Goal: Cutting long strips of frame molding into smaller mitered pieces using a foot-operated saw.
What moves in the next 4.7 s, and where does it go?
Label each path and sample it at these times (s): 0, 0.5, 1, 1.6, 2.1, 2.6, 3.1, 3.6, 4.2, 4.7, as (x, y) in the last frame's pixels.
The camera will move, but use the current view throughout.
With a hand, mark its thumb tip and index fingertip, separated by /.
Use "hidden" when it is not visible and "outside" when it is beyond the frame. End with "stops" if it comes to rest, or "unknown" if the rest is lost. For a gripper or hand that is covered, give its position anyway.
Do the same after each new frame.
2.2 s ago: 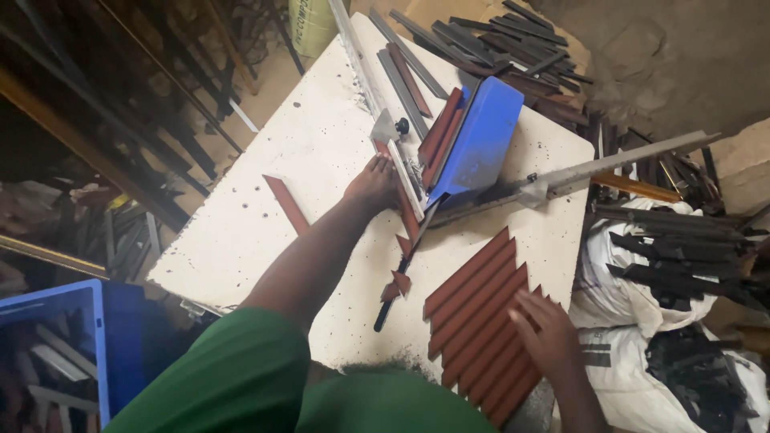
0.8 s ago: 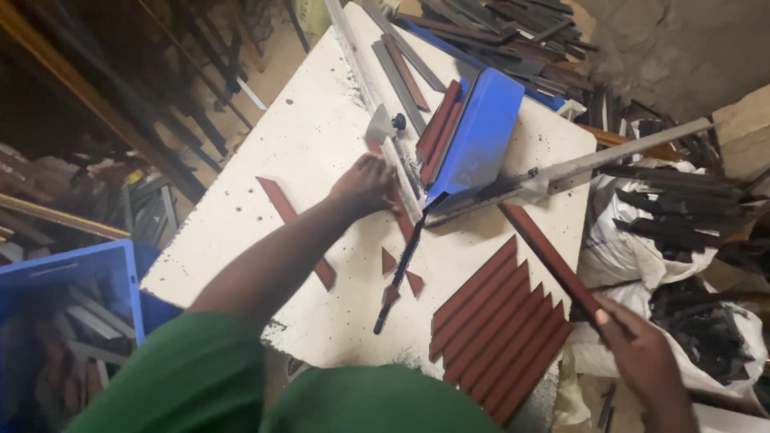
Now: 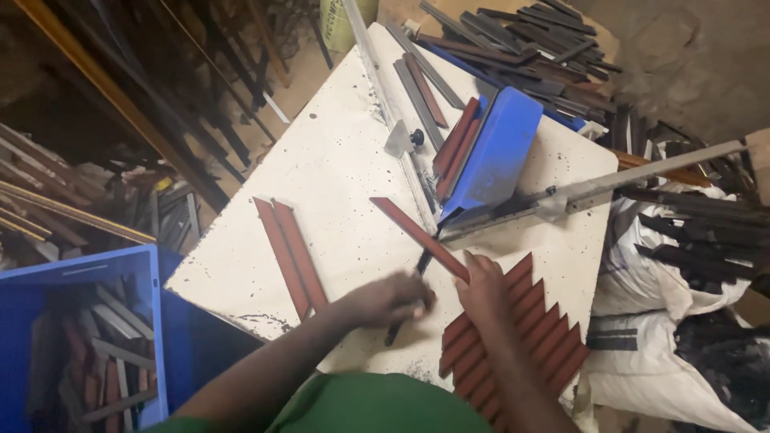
red-brown molding strip: (421, 238) (411, 214) (417, 205) (421, 194) (407, 199) (308, 277) (311, 229) stops
red-brown molding strip: (463, 322) (463, 322) (463, 322) (463, 322) (480, 284) (493, 280) (399, 226) (423, 203) (419, 194) (416, 196)
red-brown molding strip: (467, 339) (467, 339) (467, 339) (467, 339) (467, 339) (467, 339) (467, 339) (467, 339) (467, 339) (478, 304)
left hand: (411, 303)/(410, 292) (411, 235)/(404, 208) (395, 196)/(403, 180) (416, 192)/(413, 157) (409, 218)/(402, 175) (316, 291)/(320, 271) (402, 251)/(391, 222) (399, 208)/(414, 184) (417, 191)/(415, 165) (416, 216)/(410, 175)
right hand: (455, 277)/(465, 253) (452, 294)/(461, 276) (514, 333)/(523, 320) (531, 320)/(538, 304) (522, 272)/(509, 248) (539, 277)/(525, 264) (453, 299)/(452, 280) (542, 348)/(547, 333) (530, 318)/(536, 305) (521, 287)/(513, 278)

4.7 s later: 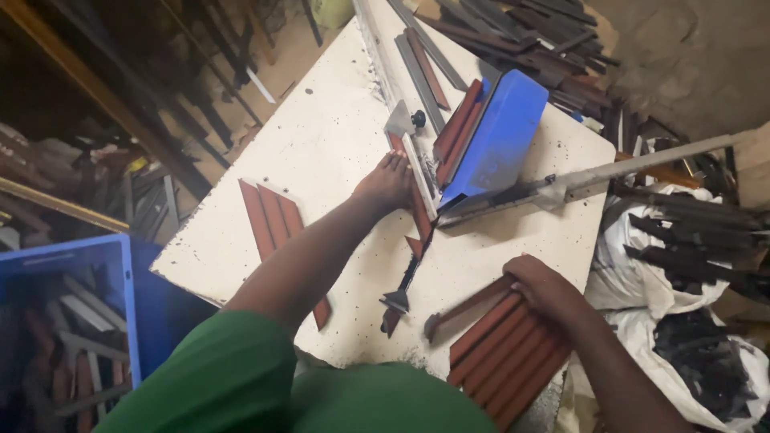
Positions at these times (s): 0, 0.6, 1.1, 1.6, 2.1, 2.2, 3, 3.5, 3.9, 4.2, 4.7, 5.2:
red-brown molding strip: (411, 190) (415, 200) (419, 201) (420, 188) (406, 192) (380, 199) (280, 219) stops
red-brown molding strip: (473, 307) (508, 280) (711, 313) (738, 383) (644, 295) (573, 274) (400, 208) (412, 188) (411, 173) (387, 189) (301, 244) (296, 210)
red-brown molding strip: (487, 326) (487, 326) (487, 326) (487, 326) (487, 326) (487, 326) (487, 326) (487, 326) (487, 326) (485, 314) (442, 261) (397, 208)
left hand: (410, 210)/(405, 166) (409, 212)/(406, 165) (413, 215)/(409, 163) (417, 202)/(411, 156) (400, 220)/(408, 165) (386, 229)/(386, 184) (401, 213)/(400, 187) (407, 208)/(402, 158) (413, 191)/(408, 148) (404, 213)/(394, 169) (344, 266)/(340, 243) (396, 202)/(398, 178)
right hand: (516, 288)/(509, 278) (564, 311)/(547, 283) (643, 355)/(644, 332) (707, 392)/(719, 370) (581, 340)/(587, 315) (549, 330)/(552, 310) (492, 330)/(501, 309) (527, 337)/(536, 316) (530, 325)/(536, 307) (532, 293)/(505, 267) (480, 296)/(487, 273) (510, 325)/(523, 303)

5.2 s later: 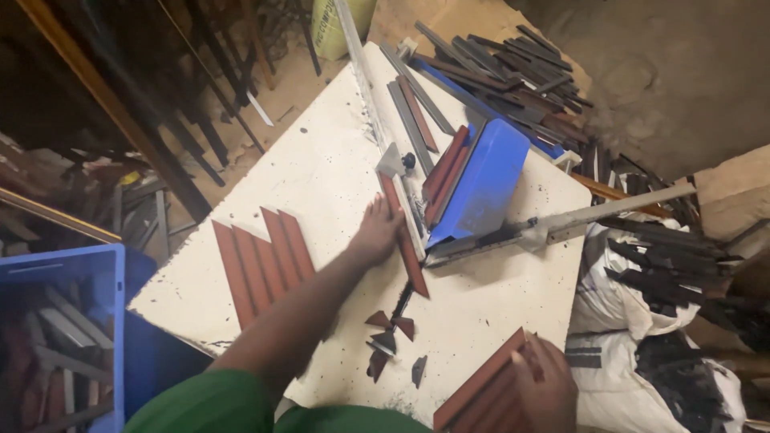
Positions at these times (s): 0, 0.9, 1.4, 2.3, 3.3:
red-brown molding strip: (403, 235) (405, 214) stops
red-brown molding strip: (479, 379) (479, 379) (471, 303) (625, 310) (610, 344)
left hand: (397, 229)/(399, 205) (403, 221)/(396, 180) stops
right hand: (513, 355)/(525, 333) (517, 352)/(523, 332) (515, 324)/(509, 305) (596, 354)/(612, 331) (604, 371)/(603, 353)

